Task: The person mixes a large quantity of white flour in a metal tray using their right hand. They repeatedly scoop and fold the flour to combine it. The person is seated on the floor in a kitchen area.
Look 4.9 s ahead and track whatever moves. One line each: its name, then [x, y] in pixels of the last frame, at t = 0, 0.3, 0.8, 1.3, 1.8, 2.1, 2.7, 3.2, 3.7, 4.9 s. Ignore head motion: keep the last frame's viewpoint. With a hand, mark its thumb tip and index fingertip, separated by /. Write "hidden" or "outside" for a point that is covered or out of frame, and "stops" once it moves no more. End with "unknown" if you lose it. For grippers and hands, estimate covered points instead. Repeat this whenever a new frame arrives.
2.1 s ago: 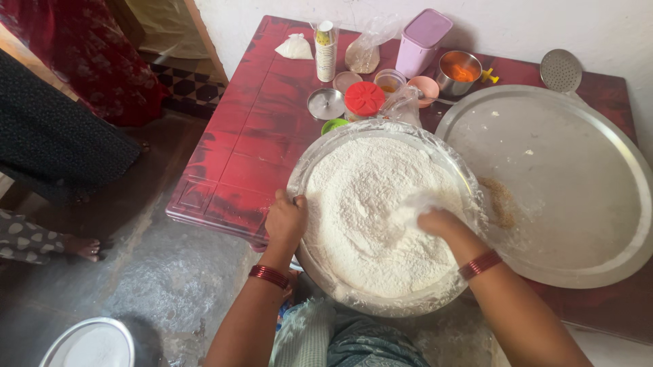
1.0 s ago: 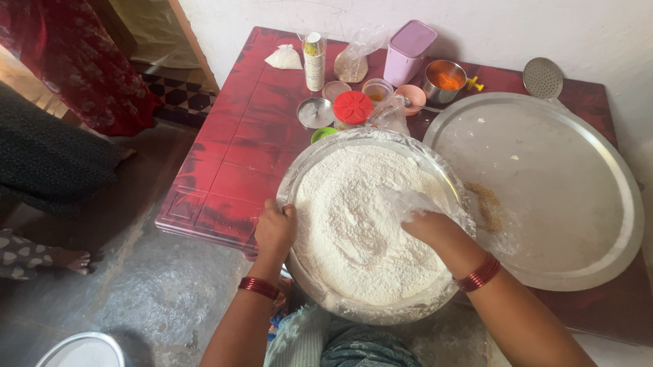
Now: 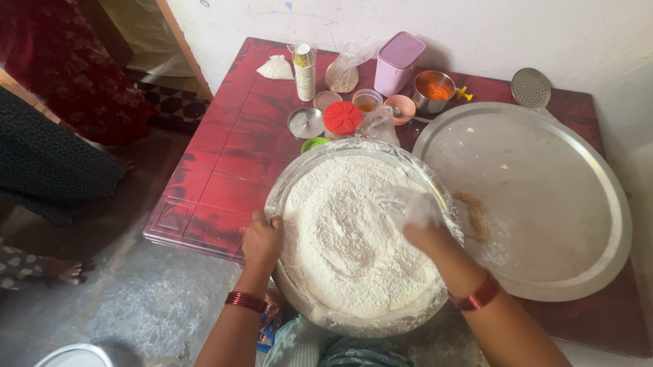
right hand: [392, 209]/[388, 192] [389, 215]/[382, 202] [417, 202]/[416, 189] [464, 173]/[468, 157] [460, 219]/[467, 199] [472, 245]/[476, 241] [461, 256]/[452, 235] [442, 232]/[430, 204] [440, 222]/[437, 192] [474, 232]/[459, 213]

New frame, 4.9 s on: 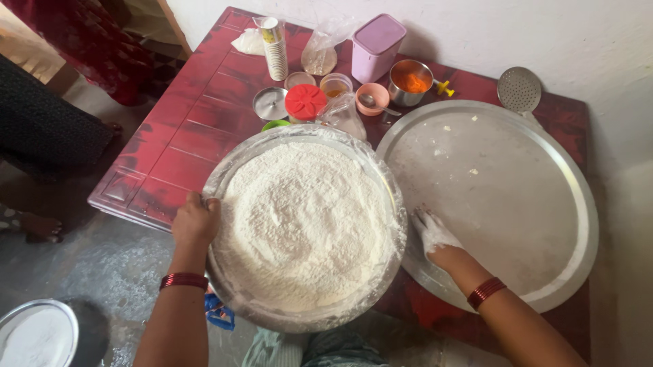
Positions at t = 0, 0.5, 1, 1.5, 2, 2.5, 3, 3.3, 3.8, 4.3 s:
right hand: [426, 236]/[415, 215] [430, 215]/[429, 212] [346, 203]/[345, 201] [323, 177]/[319, 171] [411, 215]/[414, 198] [424, 238]/[420, 204] [427, 235]/[419, 218] [431, 227]/[431, 223] [292, 249]/[302, 248] [288, 164]/[292, 165]

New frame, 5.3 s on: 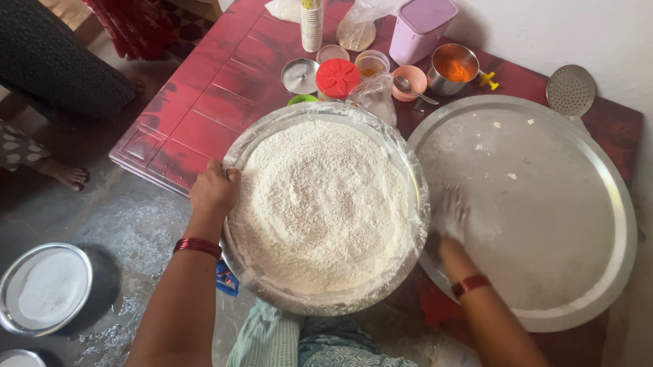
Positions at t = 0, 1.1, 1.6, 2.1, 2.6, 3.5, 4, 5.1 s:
right hand: [444, 213]/[454, 185] [429, 228]/[431, 196] [451, 237]/[448, 233] [418, 200]/[418, 190] [445, 225]/[445, 202] [463, 246]/[460, 242] [453, 218]/[459, 216] [453, 255]/[454, 230]

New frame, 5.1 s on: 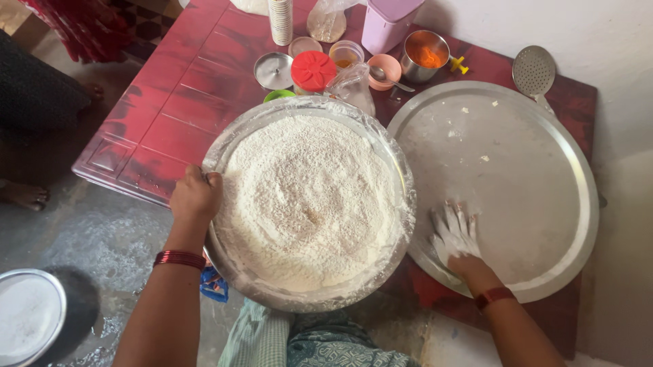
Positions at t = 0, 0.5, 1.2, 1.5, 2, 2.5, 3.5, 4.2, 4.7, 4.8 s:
right hand: [436, 238]/[435, 213] [448, 238]/[447, 236] [366, 201]/[365, 194] [405, 219]/[419, 197] [415, 205]/[431, 179] [431, 230]/[420, 213] [392, 200]/[386, 195] [428, 229]/[429, 207] [426, 231]/[429, 226] [415, 217]/[418, 213]

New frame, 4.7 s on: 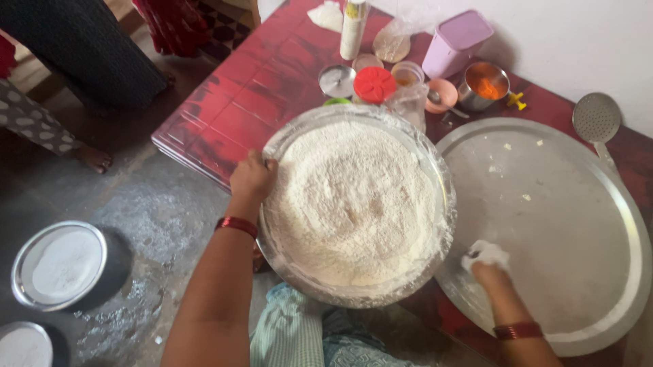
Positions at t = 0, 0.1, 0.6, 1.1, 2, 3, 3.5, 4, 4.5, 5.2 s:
large steel basin of white flour: [356, 205] [355, 210] [353, 206] [352, 208] [342, 208] stops
right hand: [464, 257]/[468, 254] [457, 240]/[460, 237] [331, 259]/[326, 254] [375, 194]/[380, 191] [330, 177]/[350, 164] [355, 186]/[372, 178] [278, 212]/[296, 197] [313, 205]/[331, 196] [341, 155]/[351, 153] [351, 206]/[362, 197]

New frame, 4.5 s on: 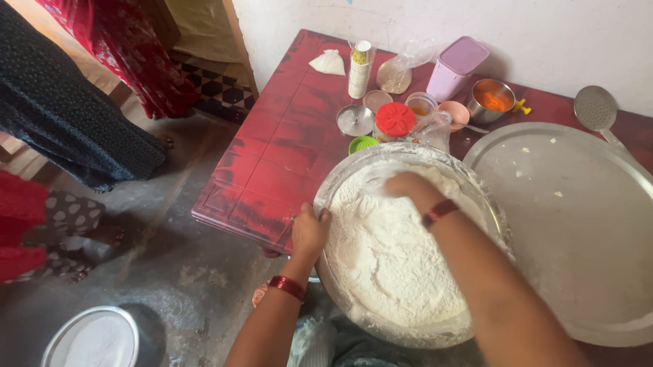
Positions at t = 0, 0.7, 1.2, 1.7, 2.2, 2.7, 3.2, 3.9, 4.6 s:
right hand: [388, 191]/[393, 187] [416, 238]/[420, 227] [395, 212]/[413, 197] [403, 234]/[406, 213] [432, 235]/[442, 221] [403, 218]/[395, 197] [447, 254]/[435, 232] [406, 237]/[412, 221] [448, 261]/[432, 252]

